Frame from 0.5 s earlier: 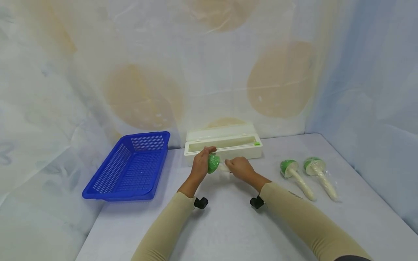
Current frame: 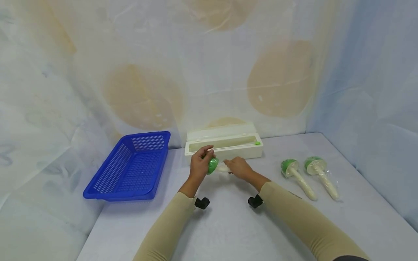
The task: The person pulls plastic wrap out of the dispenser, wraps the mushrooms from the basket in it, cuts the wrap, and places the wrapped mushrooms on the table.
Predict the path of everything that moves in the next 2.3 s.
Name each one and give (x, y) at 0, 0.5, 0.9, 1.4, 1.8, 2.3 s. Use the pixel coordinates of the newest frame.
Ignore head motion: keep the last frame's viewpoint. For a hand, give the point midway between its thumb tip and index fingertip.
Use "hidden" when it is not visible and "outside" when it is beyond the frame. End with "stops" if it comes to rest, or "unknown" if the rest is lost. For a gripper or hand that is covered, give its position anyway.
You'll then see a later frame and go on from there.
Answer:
left hand: (217, 149) (216, 152) (214, 148) (207, 146) (200, 149) unknown
right hand: (230, 167) (223, 172) (220, 171) (219, 173) (229, 173) unknown

